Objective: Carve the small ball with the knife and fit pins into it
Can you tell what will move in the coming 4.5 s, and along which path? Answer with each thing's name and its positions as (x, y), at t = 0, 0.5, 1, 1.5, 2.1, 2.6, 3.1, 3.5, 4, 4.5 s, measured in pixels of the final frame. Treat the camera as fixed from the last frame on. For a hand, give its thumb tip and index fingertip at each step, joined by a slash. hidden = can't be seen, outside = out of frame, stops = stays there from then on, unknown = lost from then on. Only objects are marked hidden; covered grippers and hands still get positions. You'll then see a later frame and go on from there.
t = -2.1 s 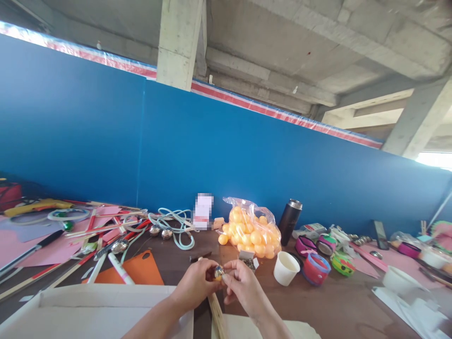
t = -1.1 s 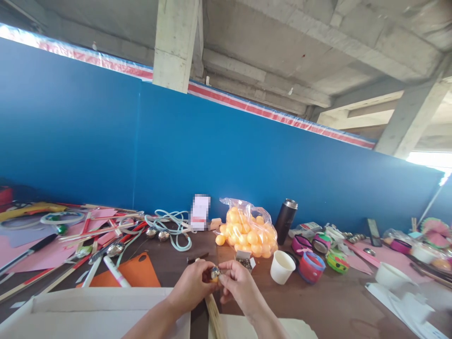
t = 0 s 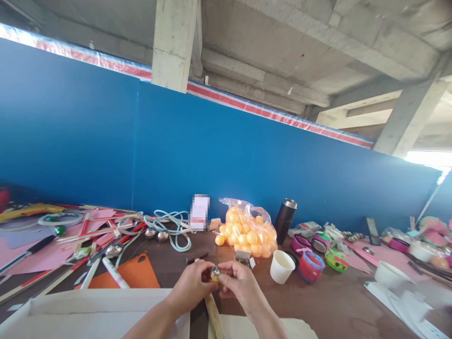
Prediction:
small orange ball studded with silver pins: (215, 273) (214, 274) (215, 273) (192, 247) (186, 247) stops
small hammer with wooden handle: (210, 303) (210, 303) (210, 303) (204, 285) (208, 266) stops
left hand: (214, 283)/(217, 278) (215, 283)/(217, 279) (217, 282)/(218, 278) (195, 250)/(192, 241) (190, 247)/(186, 244) stops
right hand: (219, 274)/(219, 269) (219, 274)/(218, 269) (219, 270)/(219, 266) (210, 320)/(214, 299) (216, 292)/(213, 281) (217, 296)/(212, 284) stops

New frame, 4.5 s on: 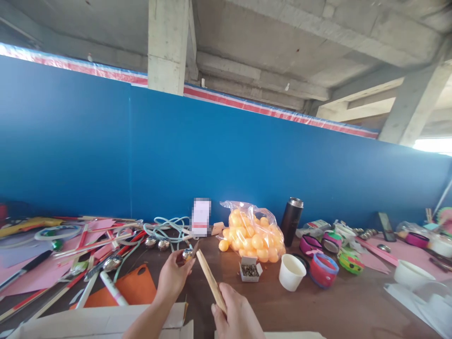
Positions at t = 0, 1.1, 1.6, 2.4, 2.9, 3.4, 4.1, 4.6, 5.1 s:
left hand: (191, 257)/(187, 252) (193, 258)/(189, 252) (193, 259)/(189, 252) (193, 258)/(190, 251) (193, 259)/(190, 252) (193, 259)/(190, 251) (193, 260)/(192, 253) (196, 263)/(195, 258) (196, 263)/(195, 257)

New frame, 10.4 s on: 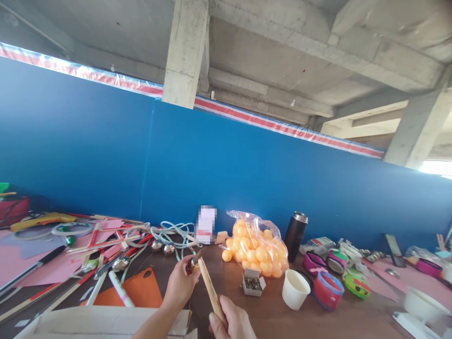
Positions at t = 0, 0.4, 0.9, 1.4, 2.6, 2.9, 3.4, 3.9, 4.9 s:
small orange ball studded with silver pins: (193, 266) (193, 265) (194, 264) (196, 268) (200, 269) stops
small hammer with wooden handle: (210, 286) (211, 286) (212, 285) (209, 291) (208, 295) stops
right hand: (212, 312)/(211, 310) (212, 312)/(210, 305) (211, 311)/(209, 307) (210, 317)/(207, 314) (211, 324)/(208, 323) (212, 325)/(210, 326) stops

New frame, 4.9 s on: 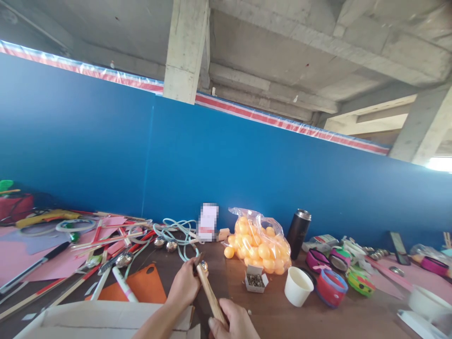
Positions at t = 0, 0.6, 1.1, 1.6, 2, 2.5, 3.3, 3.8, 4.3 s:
small orange ball studded with silver pins: (202, 268) (197, 263) (197, 260) (195, 259) (195, 258) (194, 259) (196, 259) stops
small hammer with wooden handle: (210, 293) (215, 284) (216, 282) (215, 281) (217, 281) (214, 284) stops
left hand: (204, 270)/(203, 262) (202, 263)/(199, 256) (201, 261)/(198, 253) (201, 261)/(197, 252) (200, 260)/(196, 251) (200, 260)/(197, 251) (200, 262)/(196, 252) stops
right hand: (215, 322)/(215, 323) (218, 309)/(216, 309) (218, 308)/(217, 308) (217, 307)/(215, 306) (217, 307)/(215, 307) stops

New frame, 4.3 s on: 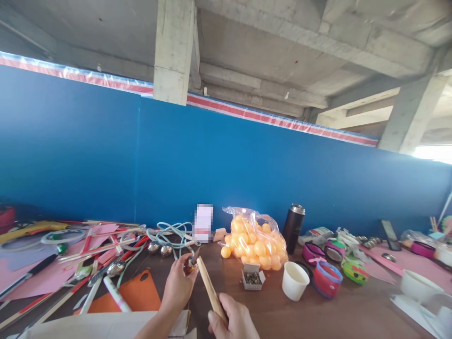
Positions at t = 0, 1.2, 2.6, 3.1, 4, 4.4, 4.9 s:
left hand: (194, 266)/(191, 255) (195, 269)/(196, 259) (199, 271)/(198, 261) (197, 268)/(196, 260) (196, 263)/(192, 254) stops

